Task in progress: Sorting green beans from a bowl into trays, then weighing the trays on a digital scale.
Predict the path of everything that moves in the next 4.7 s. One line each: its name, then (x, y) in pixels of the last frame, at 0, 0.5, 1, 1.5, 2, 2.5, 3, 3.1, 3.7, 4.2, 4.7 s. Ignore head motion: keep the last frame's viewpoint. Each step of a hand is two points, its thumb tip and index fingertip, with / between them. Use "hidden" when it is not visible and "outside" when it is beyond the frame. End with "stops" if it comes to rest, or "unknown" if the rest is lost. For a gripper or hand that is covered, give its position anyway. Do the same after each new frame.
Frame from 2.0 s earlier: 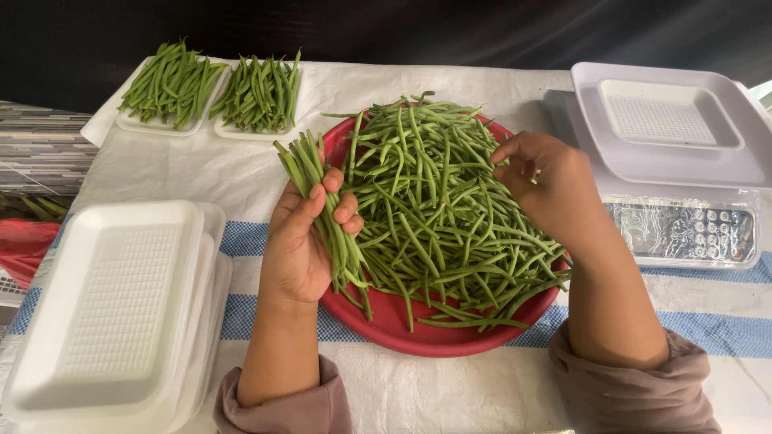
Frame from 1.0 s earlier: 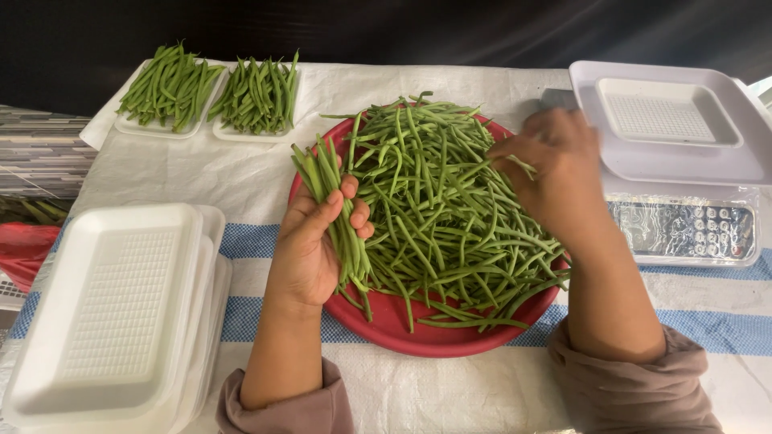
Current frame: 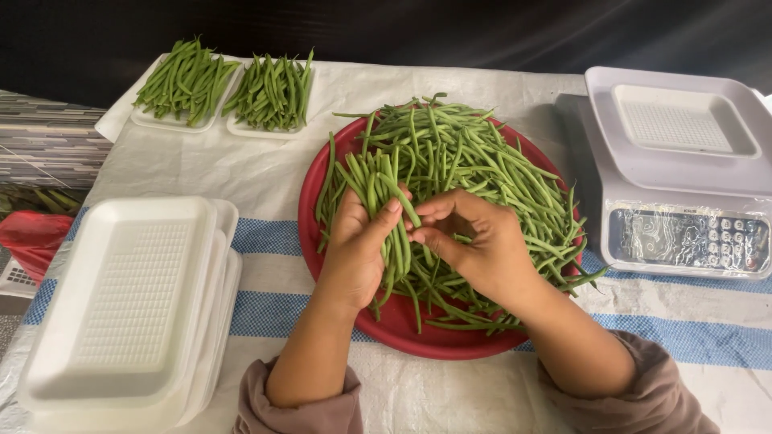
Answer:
bunch of green beans: (386, 215) (396, 219) (418, 221) (427, 226) (407, 226) (397, 209) (415, 223) (415, 228) (697, 82) (671, 113) (667, 119)
left hand: (396, 202)/(388, 189) (411, 212)/(402, 193) (433, 231)/(424, 189) (447, 236)/(435, 194) (426, 217)/(427, 191) (414, 220)/(410, 184) (417, 235)/(413, 206) (418, 239)/(418, 196) (377, 235)/(379, 199) (395, 236)/(394, 198) (405, 234)/(408, 194)
right hand: (413, 235)/(415, 212) (415, 231)/(419, 223) (415, 240)/(427, 218) (438, 221)/(442, 210) (440, 209)/(441, 171) (409, 248)/(403, 189) (428, 262)/(420, 244) (434, 261)/(429, 255) (688, 109)/(700, 99) (688, 117)/(688, 102) (684, 137)/(669, 107)

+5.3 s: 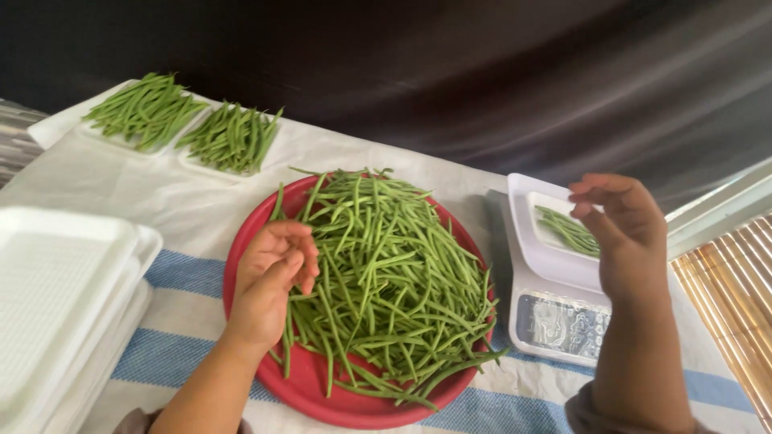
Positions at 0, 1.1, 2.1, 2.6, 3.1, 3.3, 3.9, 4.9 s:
left hand: (299, 256)/(308, 235) (205, 227)/(243, 237) (235, 232)/(249, 241) (247, 236)/(249, 243) (247, 228)/(259, 237) (247, 230)/(260, 237) (217, 235)/(249, 219) (348, 284)/(326, 290)
right hand: (576, 207)/(584, 186) (385, 280)/(376, 240) (349, 317)/(334, 275) (333, 308)/(326, 279) (356, 293)/(329, 269) (358, 291)/(330, 269) (348, 246)/(349, 185) (478, 243)/(482, 216)

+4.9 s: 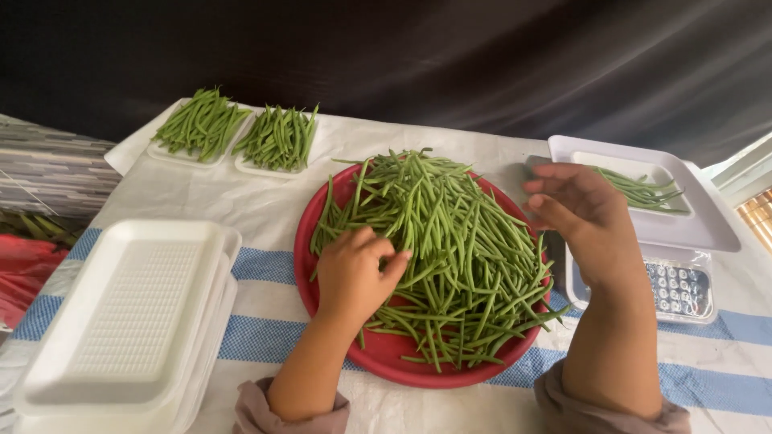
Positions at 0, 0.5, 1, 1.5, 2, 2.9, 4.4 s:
bunch of green beans: hidden (378, 244) (383, 234) (379, 244) (391, 261) (382, 258) (372, 255)
left hand: (407, 252)/(388, 260) (389, 250)/(395, 238) (387, 239)/(375, 222) (375, 228)/(383, 227) (394, 234)/(398, 236) (375, 223)/(381, 226) (369, 221)/(379, 211)
right hand: (530, 197)/(532, 172) (512, 208)/(506, 194) (510, 210)/(507, 198) (474, 232)/(474, 233) (492, 229)/(494, 212) (455, 262)/(434, 256) (488, 245)/(475, 234)

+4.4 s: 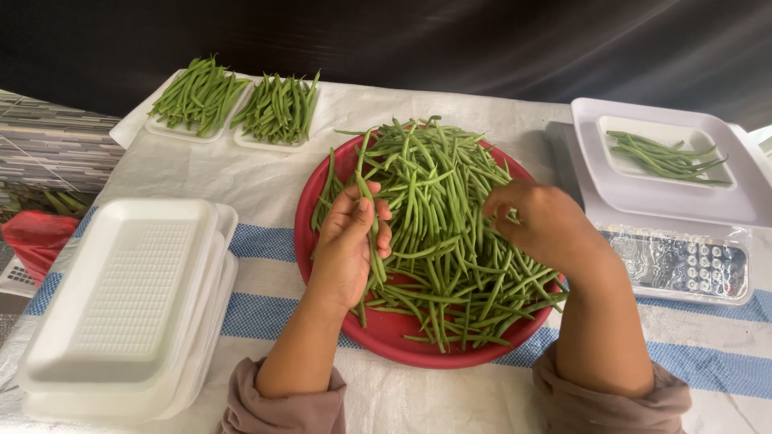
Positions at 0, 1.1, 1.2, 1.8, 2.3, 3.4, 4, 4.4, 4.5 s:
bunch of green beans: (372, 235) (413, 238) (420, 240) (350, 217) (375, 225) (320, 210) (342, 217) (372, 225) (369, 226)
left hand: (367, 199)/(379, 188) (423, 230)/(435, 222) (428, 236)/(438, 228) (339, 190)/(346, 173) (369, 199)/(382, 186) (296, 184)/(308, 168) (325, 187)/(339, 172) (359, 195)/(374, 185) (357, 195)/(371, 184)
right hand: (499, 224)/(484, 212) (432, 206)/(427, 213) (434, 202)/(430, 207) (418, 264)/(417, 248) (445, 196)/(439, 196) (386, 251)/(381, 257) (408, 229)/(406, 230) (389, 233)/(385, 237) (385, 235)/(384, 241)

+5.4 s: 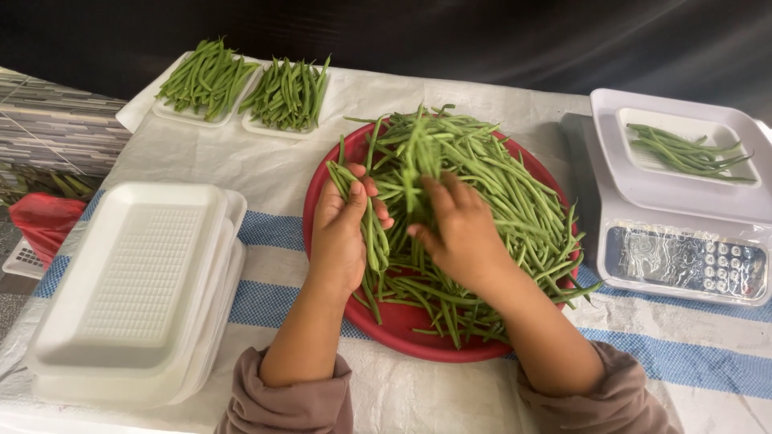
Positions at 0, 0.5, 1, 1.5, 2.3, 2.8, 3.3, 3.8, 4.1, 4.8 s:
bunch of green beans: (364, 219) (346, 213) (342, 214) (348, 216) (365, 218) (369, 218) (388, 225) (386, 224) (389, 229) (393, 232)
left hand: (356, 181)/(363, 173) (328, 178)/(335, 168) (321, 179)/(326, 168) (333, 182)/(336, 172) (352, 184)/(358, 174) (361, 187)/(369, 175) (377, 196)/(388, 184) (379, 197)/(392, 186) (385, 198)/(398, 186) (389, 200)/(401, 189)
right hand: (410, 233)/(425, 178) (465, 229)/(446, 207) (403, 262)/(395, 244) (539, 188)/(531, 186) (437, 212)/(443, 186) (461, 189)/(473, 177) (412, 239)/(411, 218) (471, 203)/(463, 196) (509, 207)/(513, 203) (487, 203)/(482, 198)

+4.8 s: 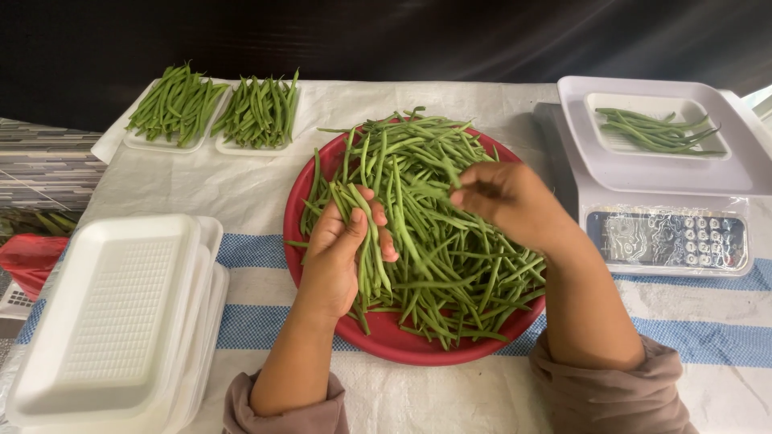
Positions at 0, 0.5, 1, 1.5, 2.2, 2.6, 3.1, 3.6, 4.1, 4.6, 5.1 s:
left hand: (358, 209)/(370, 197) (364, 211)/(377, 198) (375, 215)/(383, 199) (379, 216)/(385, 201) (375, 213)/(382, 197) (363, 215)/(370, 198) (355, 211)/(357, 192) (351, 211)/(354, 191) (353, 209)/(356, 188) (362, 216)/(368, 196) (369, 216)/(378, 198)
right hand: (458, 202)/(452, 196) (456, 188)/(453, 193) (394, 232)/(390, 230) (403, 222)/(399, 228) (419, 208)/(406, 227) (471, 178)/(460, 149) (515, 256)/(512, 222) (527, 294)/(534, 286) (570, 290)/(619, 261) (549, 291)/(560, 272) (604, 291)/(618, 270)

